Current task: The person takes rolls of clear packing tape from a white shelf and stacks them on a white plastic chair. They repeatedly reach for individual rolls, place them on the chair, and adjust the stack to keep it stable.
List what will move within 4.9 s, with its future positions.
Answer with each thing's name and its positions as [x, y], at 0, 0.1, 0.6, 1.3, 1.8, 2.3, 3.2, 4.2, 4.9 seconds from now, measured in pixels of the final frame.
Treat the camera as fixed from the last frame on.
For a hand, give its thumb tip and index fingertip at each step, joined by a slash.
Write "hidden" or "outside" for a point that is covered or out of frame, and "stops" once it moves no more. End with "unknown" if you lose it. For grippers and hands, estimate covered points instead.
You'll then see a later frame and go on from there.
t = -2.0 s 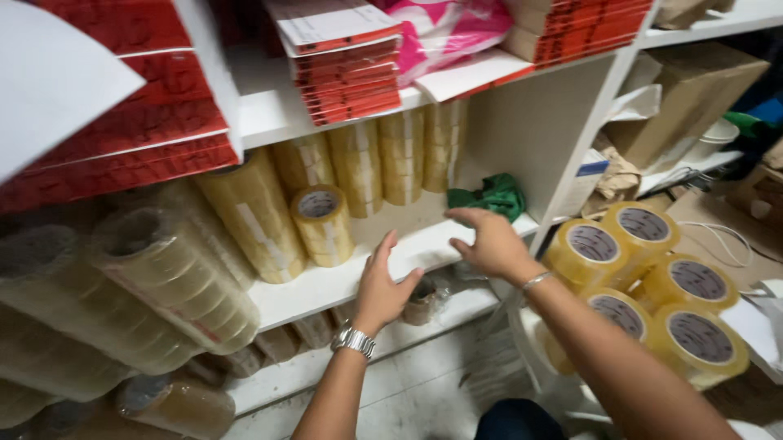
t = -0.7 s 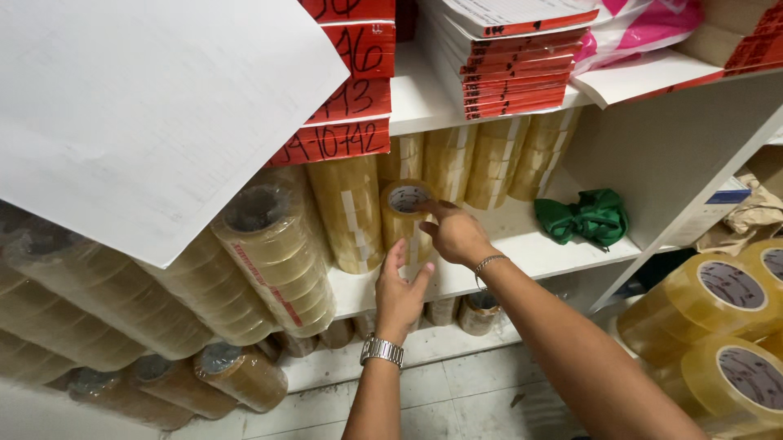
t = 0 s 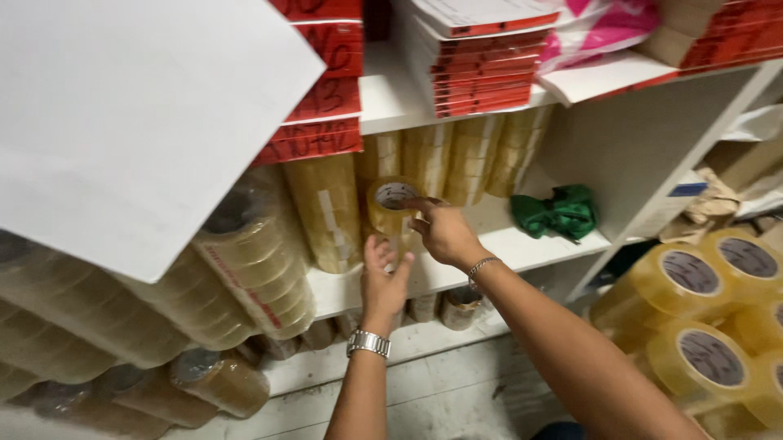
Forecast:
roll of clear yellowish packing tape: [393, 202] [403, 205] [481, 236] [663, 264] outside outside outside outside outside
left hand: [410, 255]/[371, 238] [411, 254]/[371, 240] [460, 248]/[441, 237] [638, 274]/[602, 252] outside/[753, 277] outside/[782, 279] outside/[782, 291] outside [651, 284]/[651, 225]
right hand: [409, 219]/[403, 205] [417, 223]/[415, 209] [500, 262]/[493, 245] [693, 315]/[730, 259] outside outside outside outside [768, 274]/[767, 245]

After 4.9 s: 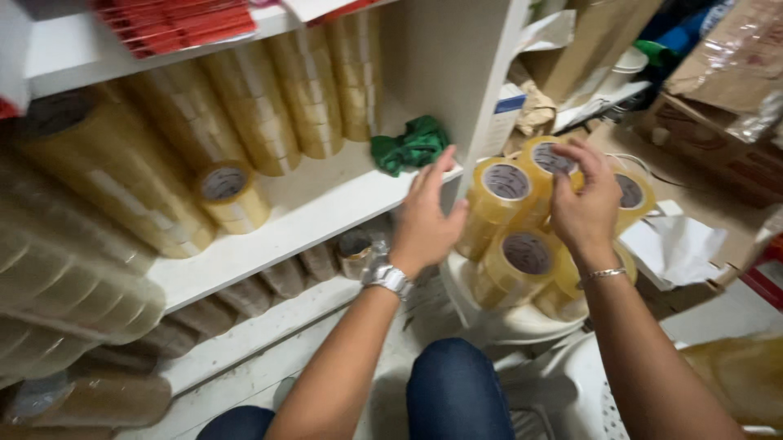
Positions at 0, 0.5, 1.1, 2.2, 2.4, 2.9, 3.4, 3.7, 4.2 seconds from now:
roll of clear yellowish packing tape: [226, 188] [226, 188] [226, 188] [228, 188] [232, 186] [283, 194] [365, 194] [433, 201] [552, 219]
left hand: [462, 206]/[452, 148] [310, 224]/[287, 186] [244, 232]/[217, 211] [238, 230]/[214, 219] [229, 213]/[220, 220] [262, 208]/[261, 217] [343, 207]/[329, 196] [410, 216]/[393, 197] [520, 235]/[492, 202]
right hand: [561, 175]/[555, 149] [384, 181]/[369, 162] [275, 210]/[262, 170] [251, 203]/[245, 191] [253, 202]/[248, 187] [302, 212]/[298, 197] [385, 222]/[379, 202] [445, 231]/[444, 207] [569, 257]/[594, 200]

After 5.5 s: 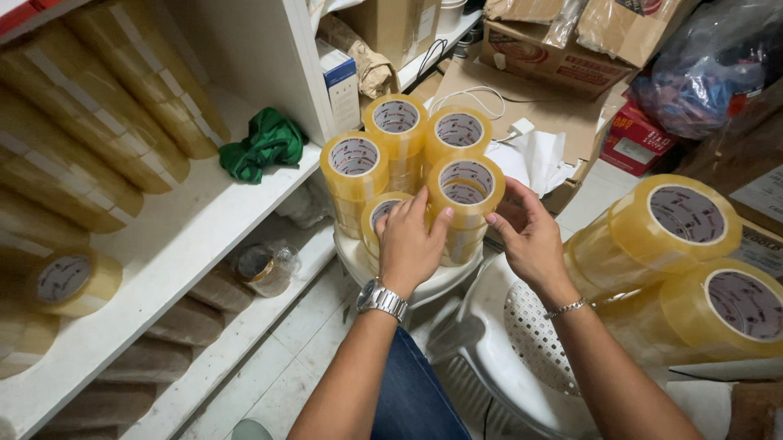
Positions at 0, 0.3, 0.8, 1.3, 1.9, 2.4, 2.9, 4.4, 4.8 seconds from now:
roll of clear yellowish packing tape: [72, 282] [72, 282] [72, 282] [72, 282] [72, 282] [72, 282] [72, 282] [109, 276] [166, 261]
left hand: [449, 209]/[425, 188] [449, 209]/[424, 189] [446, 212]/[422, 184] [445, 219]/[424, 185] [414, 216]/[405, 175] [260, 246]/[243, 209] [132, 296]/[113, 271] [98, 322]/[35, 306] [176, 298]/[127, 273]
right hand: [485, 217]/[501, 178] [482, 218]/[499, 181] [454, 237]/[497, 178] [441, 247]/[489, 192] [467, 236]/[519, 162] [336, 252]/[340, 190] [182, 295]/[154, 238] [135, 293]/[126, 274] [187, 288]/[169, 265]

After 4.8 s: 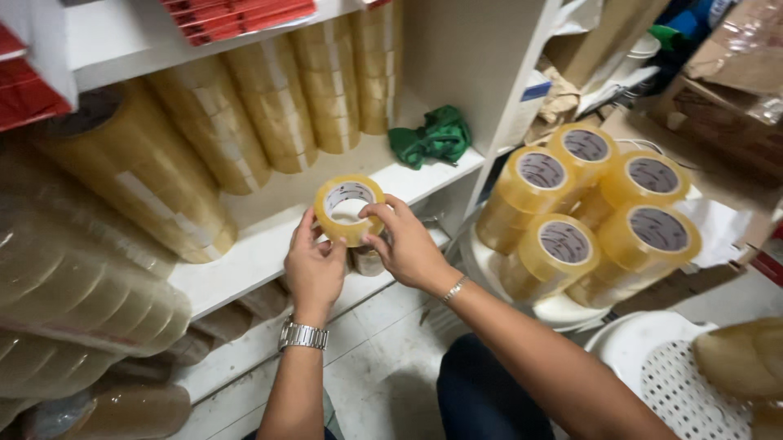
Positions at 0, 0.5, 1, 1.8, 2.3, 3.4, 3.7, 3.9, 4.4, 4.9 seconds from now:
roll of clear yellowish packing tape: [350, 209] [464, 216] [560, 225] [577, 229] stops
left hand: [344, 243]/[313, 209] [447, 248]/[421, 201] [533, 256]/[515, 207] [547, 251]/[536, 212] [547, 251]/[536, 212] [546, 251]/[534, 214] [530, 249]/[520, 210] [489, 242]/[479, 202] [329, 223]/[311, 191] [227, 219]/[192, 199]
right hand: [365, 238]/[360, 213] [485, 250]/[511, 203] [574, 265]/[610, 226] [584, 266]/[621, 241] [583, 266]/[618, 240] [581, 267]/[613, 245] [591, 263]/[625, 239] [602, 259]/[634, 239] [498, 249]/[506, 235] [247, 212]/[237, 157]

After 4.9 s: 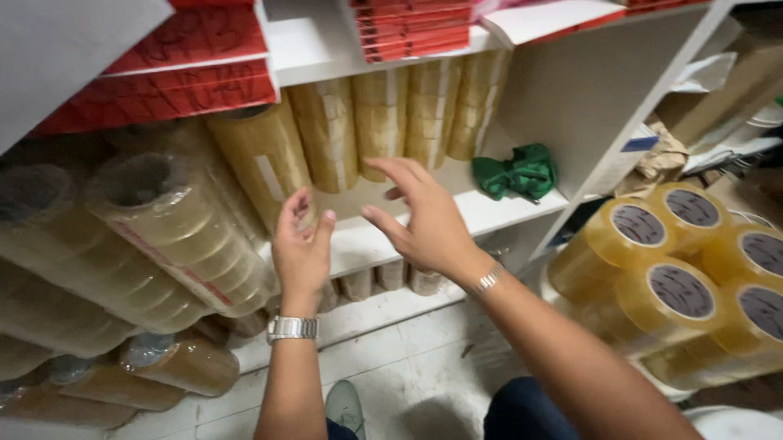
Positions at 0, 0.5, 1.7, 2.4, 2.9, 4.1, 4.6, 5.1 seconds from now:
roll of clear yellowish packing tape: [248, 122] [246, 132] [378, 203] [496, 257] [660, 243] [717, 183] [712, 191] [705, 193]
left hand: [332, 213]/[306, 190] [337, 227]/[314, 210] [327, 219]/[371, 196] [452, 228]/[507, 228] [644, 226]/[651, 217] [708, 192]/[680, 160] [709, 205]/[677, 168] [703, 210]/[672, 174]
right hand: [363, 210]/[366, 161] [233, 153]/[249, 127] [407, 219]/[402, 206] [533, 309]/[562, 224] [697, 286]/[746, 250] [740, 200]/[766, 185] [726, 209]/[757, 190] [719, 211]/[747, 186]

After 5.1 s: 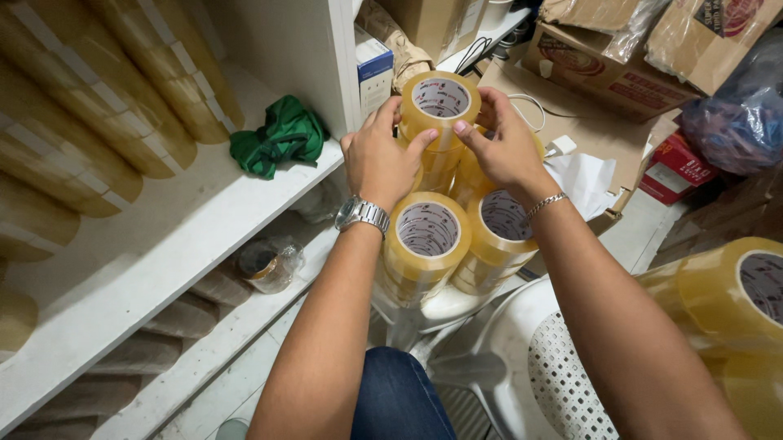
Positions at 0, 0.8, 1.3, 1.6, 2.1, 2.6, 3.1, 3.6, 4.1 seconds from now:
roll of clear yellowish packing tape: outside outside outside outside outside outside outside outside [46, 218]
left hand: [436, 132]/[400, 99] [422, 118]/[398, 91] [370, 152]/[340, 99] [209, 207]/[165, 164] outside outside outside outside [36, 260]/outside
right hand: [450, 126]/[469, 88] [452, 117]/[463, 86] [452, 116]/[464, 81] [453, 124]/[471, 73] [163, 222]/[128, 178] outside outside outside [124, 250]/[90, 194]

